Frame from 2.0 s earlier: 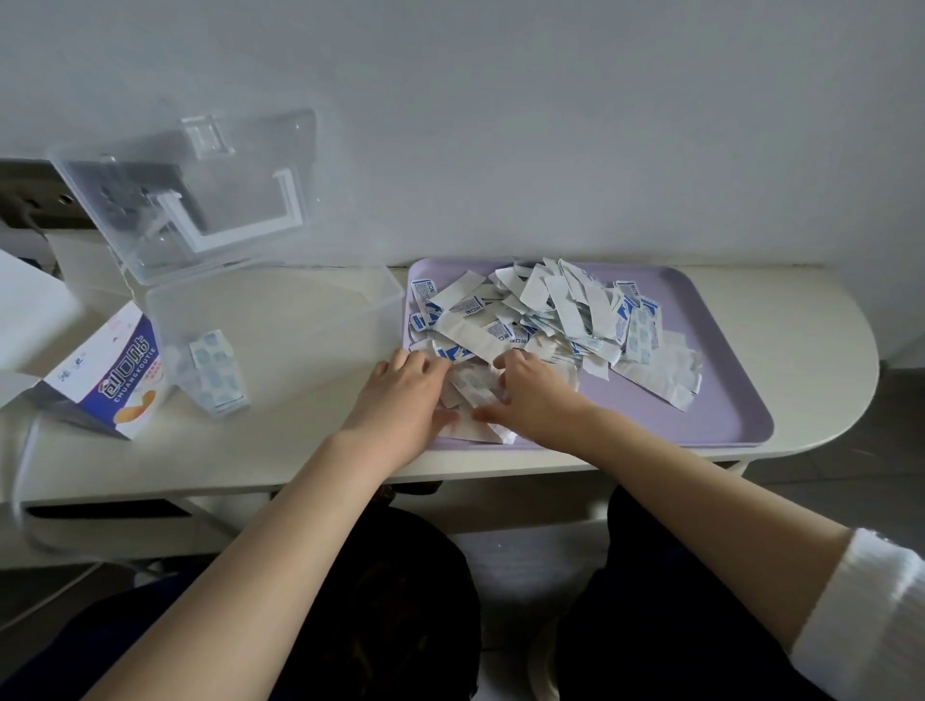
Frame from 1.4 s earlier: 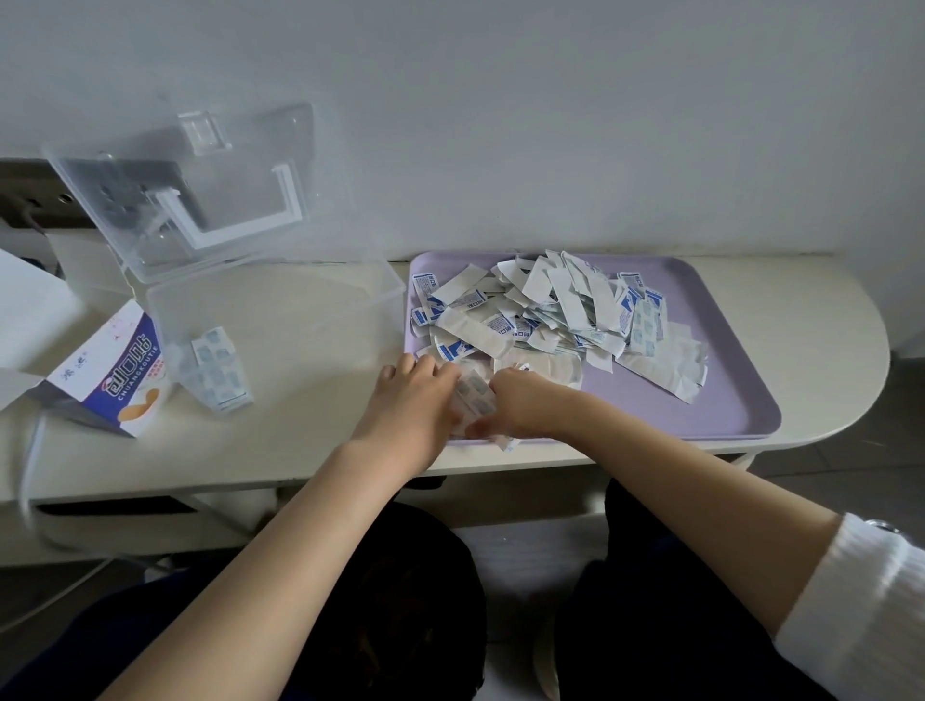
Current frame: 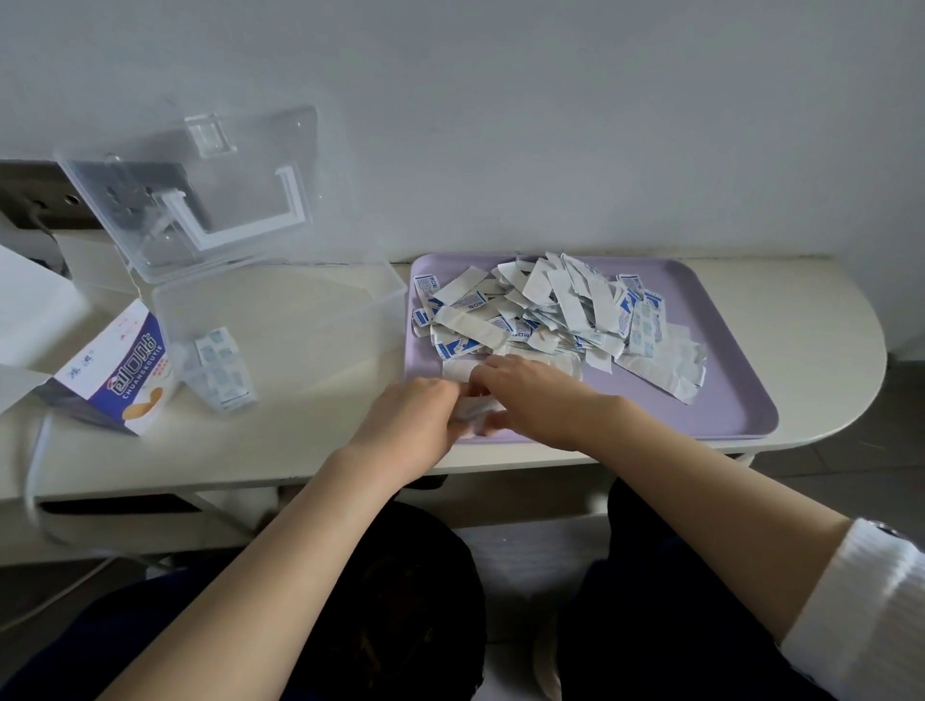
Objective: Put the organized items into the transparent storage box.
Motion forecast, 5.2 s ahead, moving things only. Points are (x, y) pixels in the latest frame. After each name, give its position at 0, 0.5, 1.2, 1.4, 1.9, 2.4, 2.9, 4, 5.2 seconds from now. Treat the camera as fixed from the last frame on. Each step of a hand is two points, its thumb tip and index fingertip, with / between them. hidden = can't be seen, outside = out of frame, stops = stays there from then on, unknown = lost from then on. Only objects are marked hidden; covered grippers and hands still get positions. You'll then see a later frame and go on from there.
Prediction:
stack of pale wrapped bandages: (476, 409) (479, 383) (477, 388) (476, 377) (477, 380) (477, 385) (461, 373) (332, 385) (263, 353)
left hand: (470, 413)/(464, 395) (444, 403)/(457, 360) (458, 407)/(464, 384) (442, 395)/(467, 372) (427, 395)/(441, 370) (456, 393)/(454, 374) (436, 378)/(445, 384) (279, 367)/(319, 353) (155, 406)/(189, 329)
right hand: (475, 418)/(466, 384) (489, 396)/(478, 354) (505, 376)/(479, 369) (483, 386)/(478, 371) (470, 385)/(482, 353) (512, 385)/(477, 386) (492, 368)/(477, 365) (314, 376)/(335, 380) (263, 351)/(281, 349)

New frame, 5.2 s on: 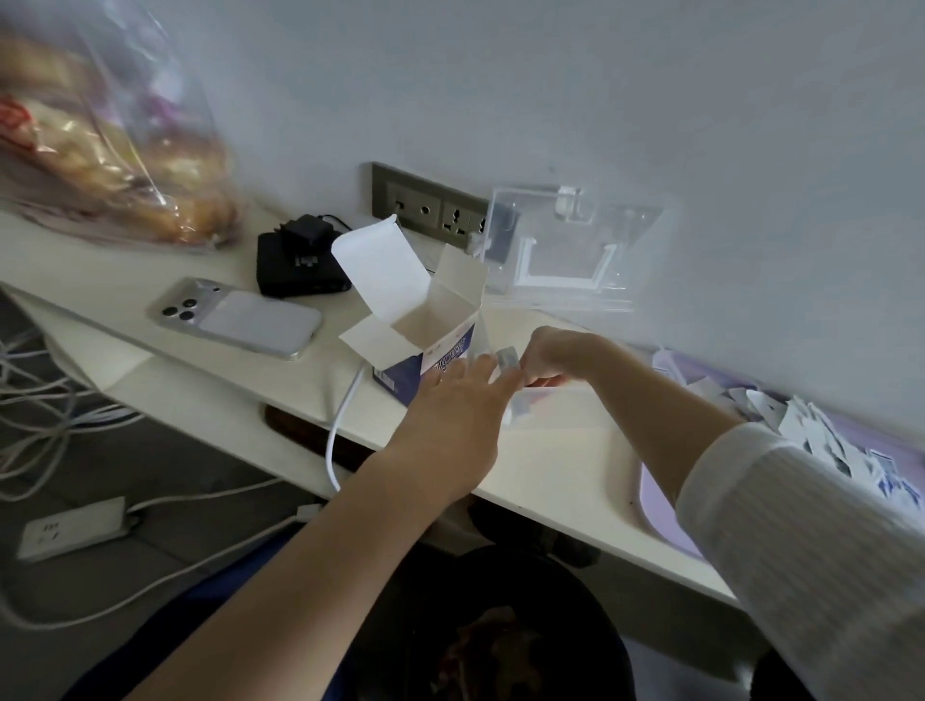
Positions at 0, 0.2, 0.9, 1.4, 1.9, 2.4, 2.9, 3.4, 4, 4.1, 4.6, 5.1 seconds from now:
stack of blue-printed bandages: hidden hidden hidden hidden (819, 583) (819, 583) (818, 586) (796, 536) (722, 492) (719, 491) (724, 508) (707, 503)
single white wrapped bandage: hidden hidden hidden hidden (764, 490) (829, 454) hidden hidden hidden hidden hidden hidden
left hand: (476, 404)/(522, 353) (477, 405)/(524, 352) (521, 404)/(549, 354) (660, 507)/(700, 489) (678, 518)/(694, 502) (757, 540)/(744, 510) (767, 560)/(745, 532) (759, 573)/(742, 537) (709, 498)/(737, 474) (729, 496)/(749, 472) (736, 501)/(728, 497) (693, 504)/(707, 488)
right hand: (520, 381)/(529, 384) (515, 381)/(525, 382) (576, 326)/(566, 308) (727, 503)/(760, 448) (781, 500)/(783, 466) (859, 466)/(854, 466) (822, 564)/(837, 550) (873, 560)/(834, 550) (770, 508)/(726, 492) (763, 508)/(727, 496) (768, 516)/(750, 507) (762, 527)/(724, 489)

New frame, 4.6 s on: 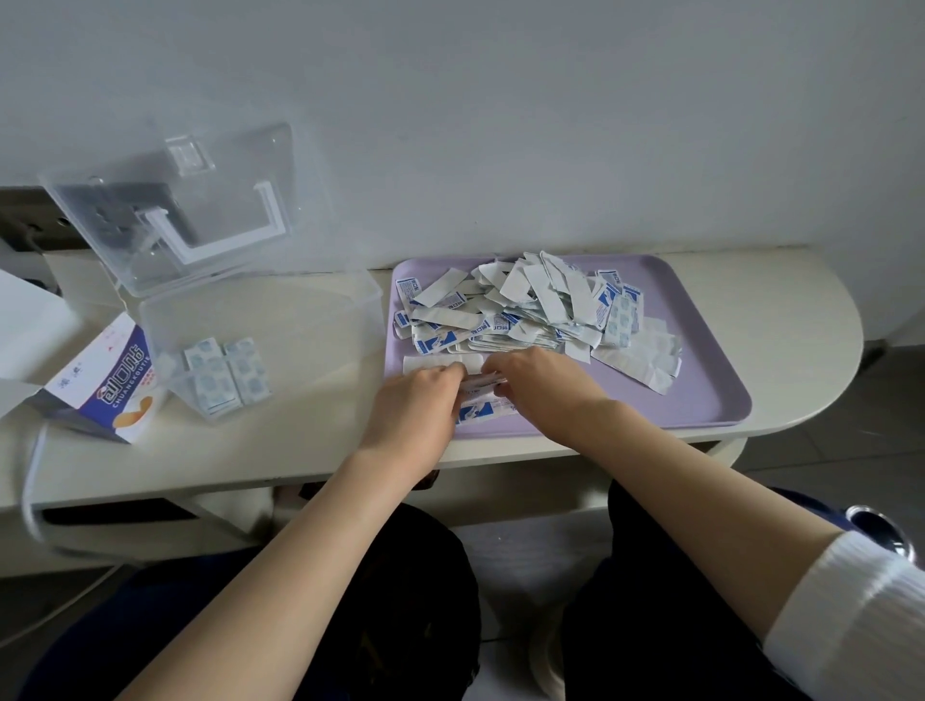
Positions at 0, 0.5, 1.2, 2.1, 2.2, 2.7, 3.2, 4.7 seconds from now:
stack of blue-printed bandages: (478, 383) (470, 385) (465, 369) (399, 396) (396, 391) (432, 368) (444, 382) (241, 387)
left hand: (458, 376)/(457, 375) (438, 394)/(452, 374) (436, 379)/(446, 366) (371, 403)/(377, 404) (357, 403)/(360, 411) (389, 363)/(408, 345) (407, 397)/(417, 373) (208, 393)/(198, 388)
right hand: (499, 374)/(490, 372) (500, 385)/(466, 368) (484, 357)/(471, 360) (425, 394)/(411, 399) (428, 384)/(411, 390) (456, 355)/(441, 348) (468, 388)/(442, 370) (236, 387)/(274, 402)

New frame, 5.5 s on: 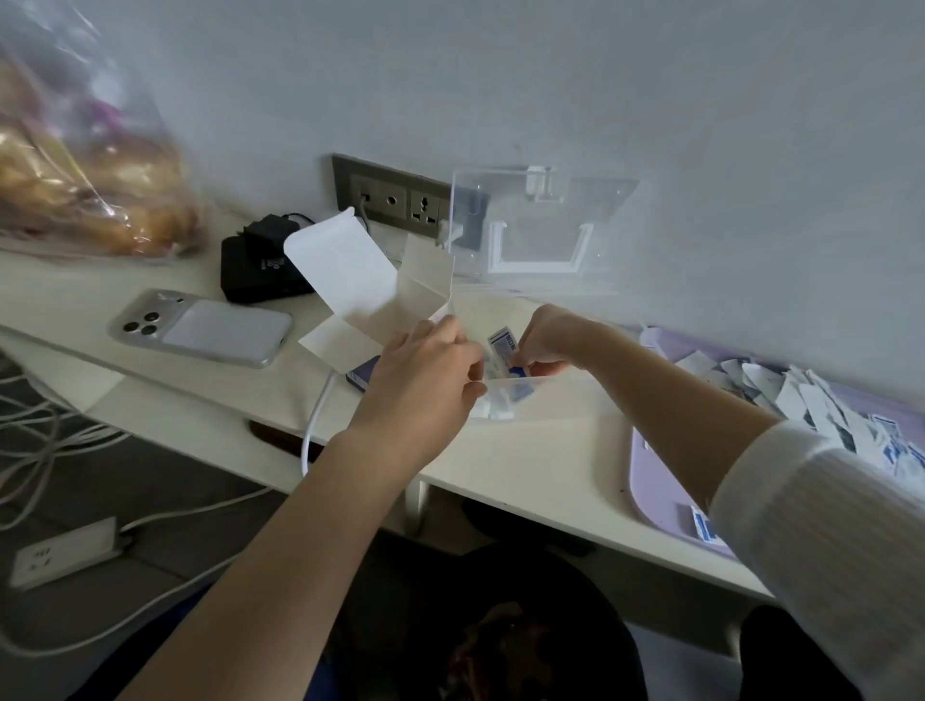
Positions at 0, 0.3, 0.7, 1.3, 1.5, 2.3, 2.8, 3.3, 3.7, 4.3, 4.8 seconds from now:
stack of blue-printed bandages: (507, 354) (495, 358) (496, 369) (498, 382) stops
stack of pale wrapped bandages: hidden hidden hidden hidden hidden (755, 449) (740, 461) (701, 472) (694, 451) (706, 443) (715, 446)
left hand: (490, 365)/(482, 364) (482, 365)/(482, 368) (482, 364)/(482, 367) (484, 363)/(480, 369) (499, 366)/(493, 350) (688, 497)/(682, 473) (688, 490)/(681, 467) (700, 447)/(676, 430) (695, 452)/(674, 420) (701, 440)/(683, 409) (754, 473)/(713, 438)
right hand: (509, 364)/(522, 355) (499, 366)/(504, 364) (501, 364)/(512, 365) (504, 346)/(510, 365) (544, 328)/(536, 324) (761, 454)/(765, 421) (764, 457)/(754, 447) (719, 494)/(718, 486) (723, 484)/(713, 475) (734, 468)/(724, 463) (731, 457)/(725, 458)

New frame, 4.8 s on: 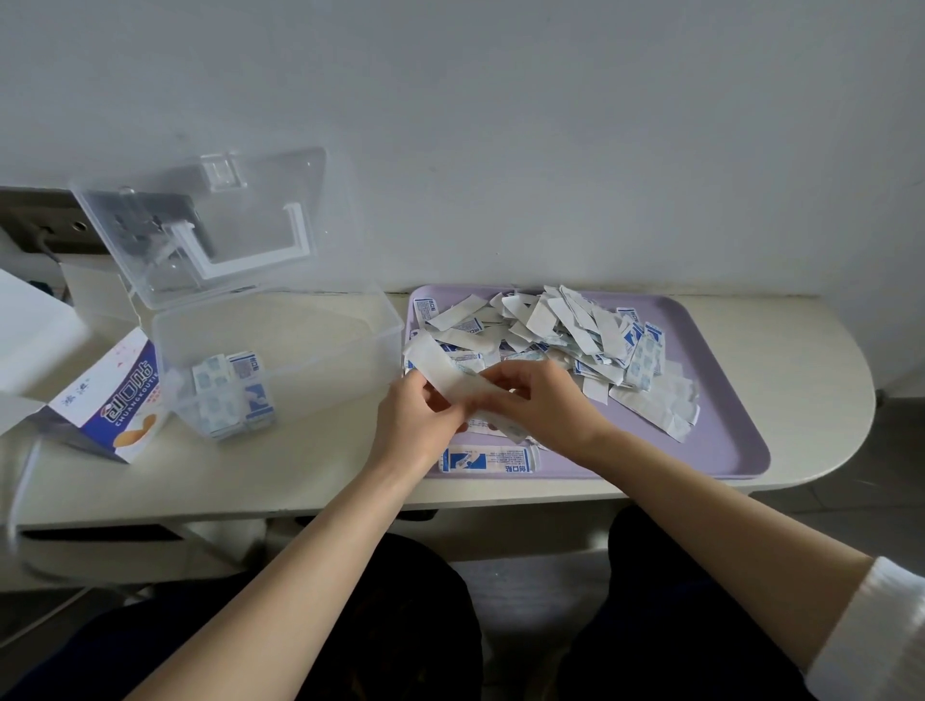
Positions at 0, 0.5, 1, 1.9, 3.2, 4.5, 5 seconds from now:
stack of pale wrapped bandages: (460, 384) (472, 417) (477, 410) (473, 410) (461, 422) (461, 412) (391, 407)
left hand: (489, 398)/(462, 377) (439, 426)/(452, 392) (439, 420)/(451, 405) (463, 410)/(458, 392) (432, 423)/(460, 385) (429, 416)/(443, 412) (355, 414)/(365, 426)
right hand: (468, 391)/(468, 393) (475, 421)/(471, 391) (487, 419)/(481, 388) (491, 407)/(474, 399) (452, 418)/(452, 429) (472, 410)/(466, 396) (434, 398)/(416, 391)

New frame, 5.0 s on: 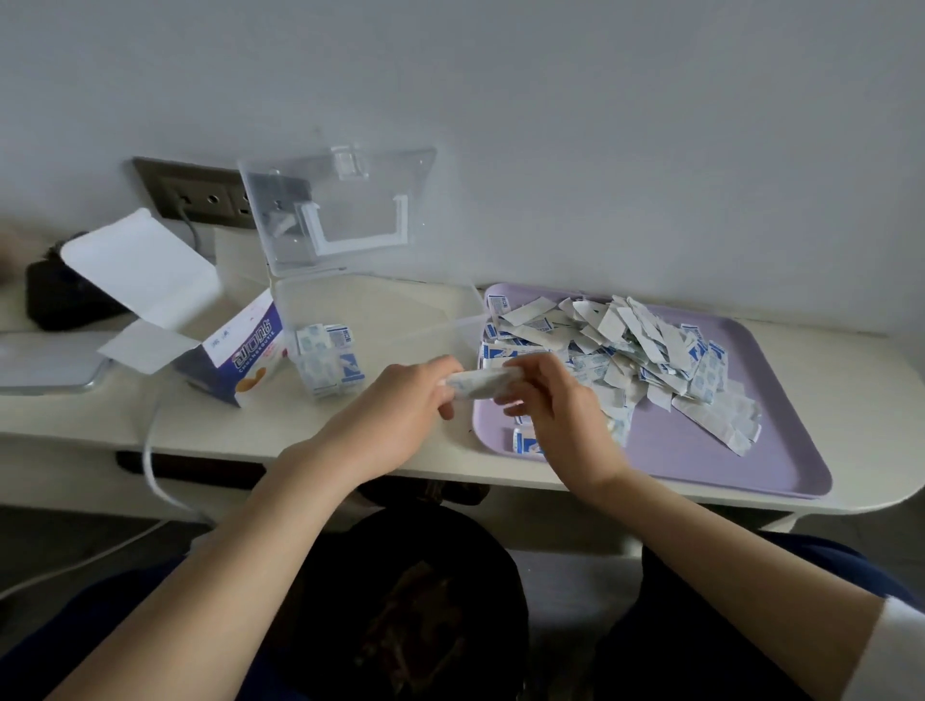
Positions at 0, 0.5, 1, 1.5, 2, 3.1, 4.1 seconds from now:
stack of pale wrapped bandages: (481, 383) (404, 399) (328, 339) (384, 319) (355, 343) hidden (377, 347)
small bunch of blue-and-white bandages: hidden hidden hidden (493, 407) (493, 407) hidden (557, 384)
left hand: (451, 384)/(459, 396) (379, 397)/(394, 396) (312, 314)/(311, 280) (287, 345)/(304, 332) (292, 344)/(305, 330) (380, 379)/(393, 348) (524, 385)/(523, 355)
right hand: (520, 380)/(506, 371) (438, 394)/(412, 379) (335, 328)/(353, 349) (392, 317)/(403, 322) (379, 344)/(375, 346) (431, 303)/(423, 288) (548, 406)/(551, 371)

